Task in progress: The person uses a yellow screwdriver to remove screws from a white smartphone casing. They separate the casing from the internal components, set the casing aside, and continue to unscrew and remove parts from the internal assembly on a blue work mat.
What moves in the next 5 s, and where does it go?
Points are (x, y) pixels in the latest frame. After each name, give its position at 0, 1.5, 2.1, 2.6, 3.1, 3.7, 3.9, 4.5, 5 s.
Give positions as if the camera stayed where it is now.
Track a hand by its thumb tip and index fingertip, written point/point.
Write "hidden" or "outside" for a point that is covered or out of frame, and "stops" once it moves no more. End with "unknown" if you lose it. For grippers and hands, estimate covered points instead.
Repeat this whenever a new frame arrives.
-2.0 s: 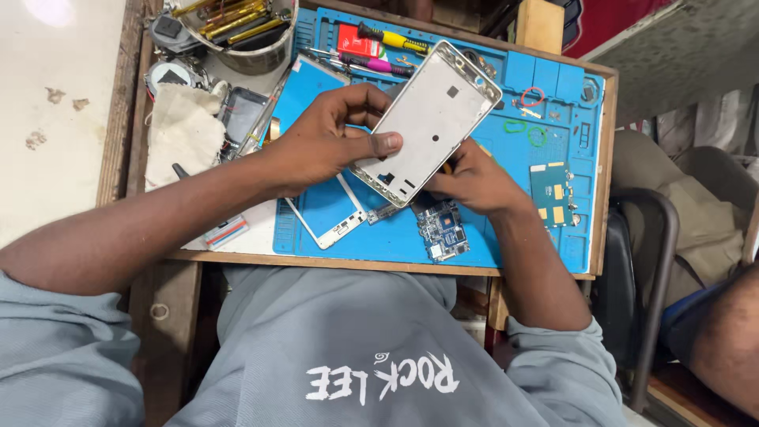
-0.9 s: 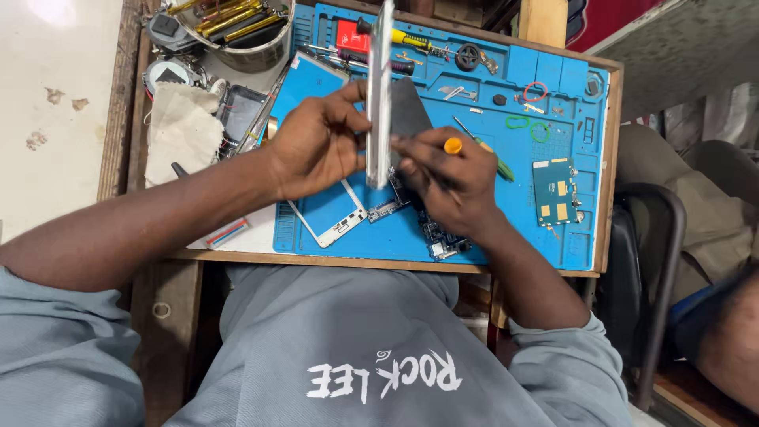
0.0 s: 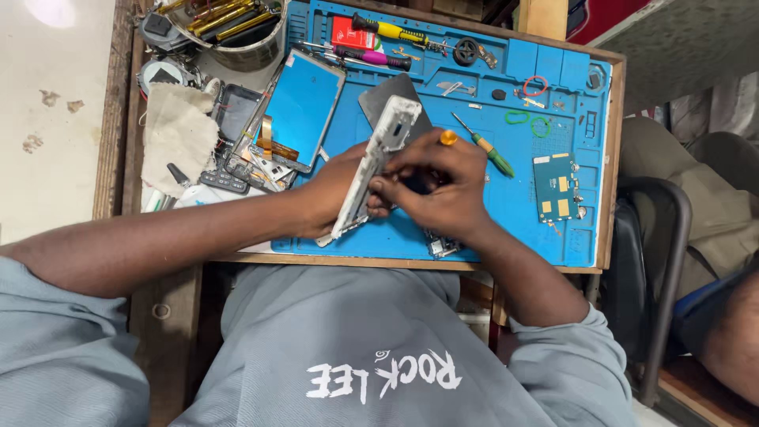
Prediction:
white smartphone casing: (375, 166) (406, 155) (396, 156) (378, 180) (381, 179) (379, 178) (381, 177) (378, 187) (379, 186)
yellow-orange metal screwdriver: (446, 140) (495, 119) (500, 105) (509, 112) (500, 125) (471, 132) (462, 136) (457, 157) (456, 151)
left hand: (389, 164)/(399, 165) (390, 179)/(389, 135) (375, 206)/(416, 143) (342, 217)/(399, 159) (381, 213)/(395, 152) (388, 217)/(394, 148) (388, 215)/(393, 148) (374, 229)/(395, 160) (375, 230)/(396, 159)
right hand: (380, 181)/(394, 167) (525, 79)/(487, 78) (508, 84)/(498, 89) (503, 117)/(506, 102) (483, 120)/(477, 105) (446, 140)/(449, 137) (437, 147)/(436, 140) (435, 165)/(431, 147) (435, 161)/(434, 145)

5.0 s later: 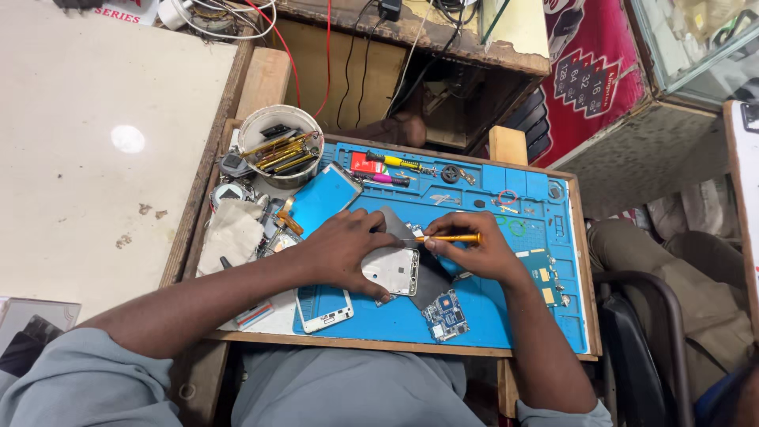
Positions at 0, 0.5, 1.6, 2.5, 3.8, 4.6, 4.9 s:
yellow-orange metal screwdriver: (447, 238) (457, 239) (447, 244) (445, 259) (450, 264) (442, 259) (454, 262)
left hand: (383, 307)/(399, 247) (383, 304)/(393, 245) (388, 292)/(399, 236) (391, 300)/(391, 236) stops
right hand: (430, 247)/(429, 235) (440, 248)/(437, 235) (427, 249)/(429, 241) (422, 251)/(421, 241) (426, 259)/(427, 251) (420, 252)/(419, 244) (430, 257)/(430, 252)

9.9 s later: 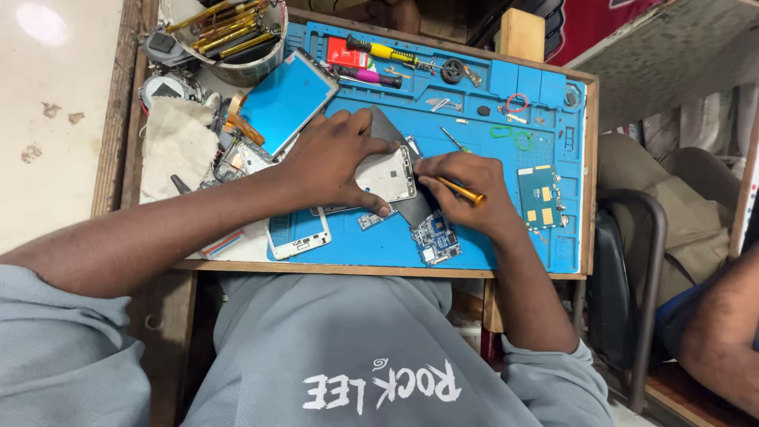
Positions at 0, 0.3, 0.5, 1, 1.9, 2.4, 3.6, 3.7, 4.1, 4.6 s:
yellow-orange metal screwdriver: (452, 187) (459, 185) (460, 182) (469, 174) (451, 186) stops
right hand: (428, 182)/(423, 174) (429, 179)/(426, 171) (431, 172)/(429, 164) (444, 167)/(450, 151) (424, 183)/(427, 172) stops

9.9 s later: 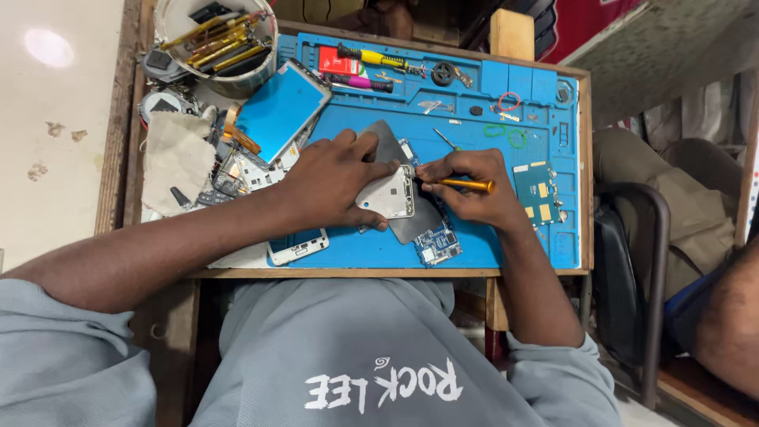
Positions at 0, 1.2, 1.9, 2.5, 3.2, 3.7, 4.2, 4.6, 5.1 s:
right hand: (428, 188)/(434, 182) (431, 186)/(434, 180) (432, 186)/(430, 181) (432, 183)/(432, 178) (418, 185)/(418, 172) (421, 193)/(420, 183) (420, 180)/(419, 170) stops

